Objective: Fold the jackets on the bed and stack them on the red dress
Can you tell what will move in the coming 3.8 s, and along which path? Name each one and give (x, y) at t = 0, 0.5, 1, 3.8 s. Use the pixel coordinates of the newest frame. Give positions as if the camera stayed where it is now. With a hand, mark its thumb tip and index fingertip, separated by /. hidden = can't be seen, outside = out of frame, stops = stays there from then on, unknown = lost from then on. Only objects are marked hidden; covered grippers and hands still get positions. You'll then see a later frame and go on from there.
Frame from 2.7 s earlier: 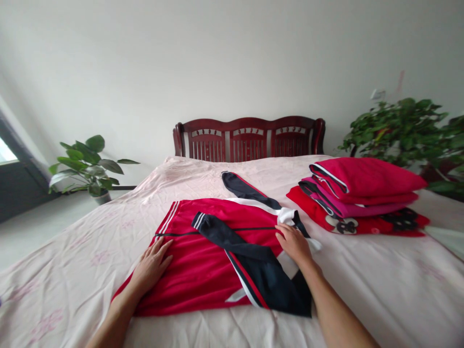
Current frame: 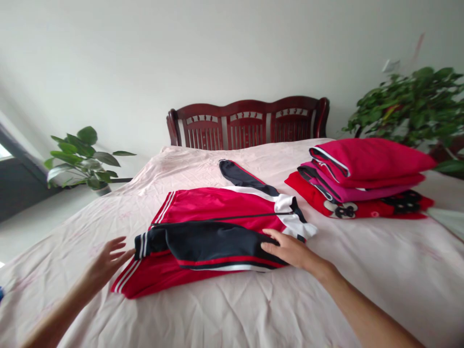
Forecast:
red and navy track jacket: (220, 235) (225, 232) (225, 231) (221, 224)
right hand: (263, 245)/(262, 230) (263, 226)/(259, 228) (245, 251)/(240, 239) (287, 234)/(283, 238)

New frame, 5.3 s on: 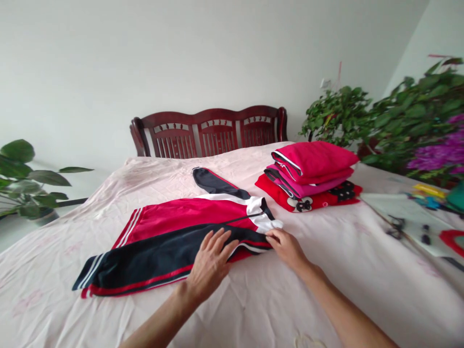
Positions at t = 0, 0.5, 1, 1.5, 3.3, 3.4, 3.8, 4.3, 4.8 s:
left hand: (226, 259)/(237, 242) (243, 227)/(246, 227) (245, 236)/(248, 235) (245, 233)/(244, 237) (113, 261)/(103, 263) (113, 262)/(103, 261) (104, 264)/(100, 259) (122, 257)/(133, 236) (151, 263)/(154, 250)
right hand: (269, 237)/(265, 236) (262, 237)/(264, 217) (283, 233)/(271, 223) (274, 233)/(265, 218) (244, 233)/(250, 232) (244, 235)/(250, 234) (246, 239)/(251, 240) (218, 235)/(217, 221) (224, 251)/(217, 238)

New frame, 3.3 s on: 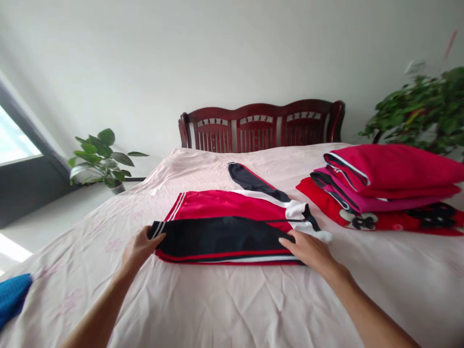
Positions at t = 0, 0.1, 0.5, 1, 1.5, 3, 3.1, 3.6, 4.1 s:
left hand: (166, 232)/(158, 231) (166, 232)/(158, 230) (161, 232)/(157, 228) (174, 231)/(182, 215) (193, 241)/(195, 231) (248, 233)/(252, 227) (242, 245)/(247, 232) (169, 240)/(174, 232) (155, 235)/(149, 232)
right hand: (283, 237)/(288, 237) (282, 239)/(288, 239) (284, 243)/(289, 245) (257, 232)/(256, 217) (260, 249)/(253, 235) (265, 247)/(264, 231) (268, 246)/(268, 230) (269, 245)/(270, 229) (277, 234)/(279, 233)

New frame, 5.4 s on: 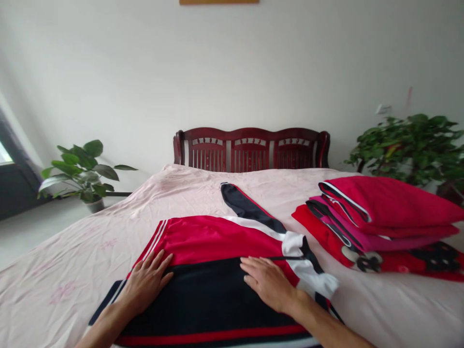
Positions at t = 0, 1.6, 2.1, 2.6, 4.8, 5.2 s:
left hand: (170, 272)/(172, 255) (158, 237)/(160, 239) (183, 254)/(188, 243) (217, 253)/(218, 255) (153, 231)/(153, 224) (152, 236)/(146, 231)

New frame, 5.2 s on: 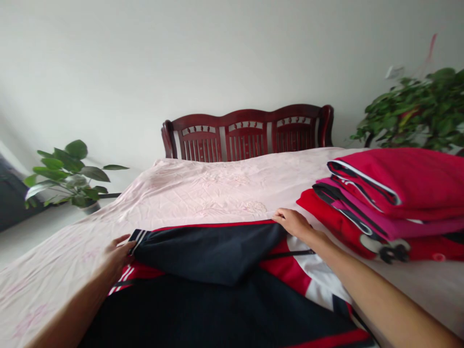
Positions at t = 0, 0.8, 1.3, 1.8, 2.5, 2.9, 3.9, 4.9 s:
red and navy track jacket: (225, 280) (222, 284) (222, 284) (221, 286) (220, 289) (220, 289) (217, 286) (221, 283)
left hand: (137, 241)/(132, 236) (164, 248)/(166, 233) (165, 248)/(166, 232) unknown
right hand: (275, 217)/(276, 221) (253, 241)/(255, 225) (230, 265)/(230, 240) (248, 311)/(243, 274) (265, 321)/(253, 289) (263, 308)/(256, 284) (242, 278)/(236, 273) (238, 284)/(237, 257)

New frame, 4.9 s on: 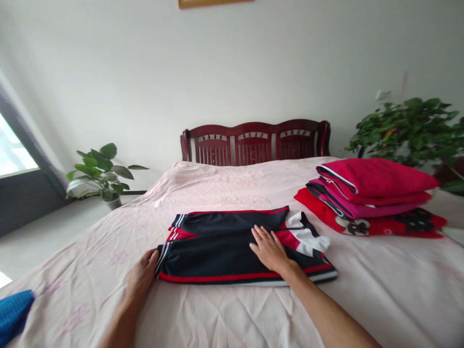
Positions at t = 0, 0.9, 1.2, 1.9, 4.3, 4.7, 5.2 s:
red and navy track jacket: (239, 245) (236, 245) (235, 246) (240, 252) (234, 252) stops
left hand: (157, 250)/(160, 251) (171, 248)/(163, 262) (169, 249)/(162, 264) (168, 255)/(165, 256) (167, 253)/(159, 257) (165, 248)/(155, 252) (204, 245)/(203, 241)
right hand: (252, 244)/(250, 230) (323, 242)/(331, 239) (321, 245)/(324, 235) (326, 250)/(327, 243) (344, 278)/(324, 273) (336, 261)/(323, 259) (354, 289)/(321, 263)

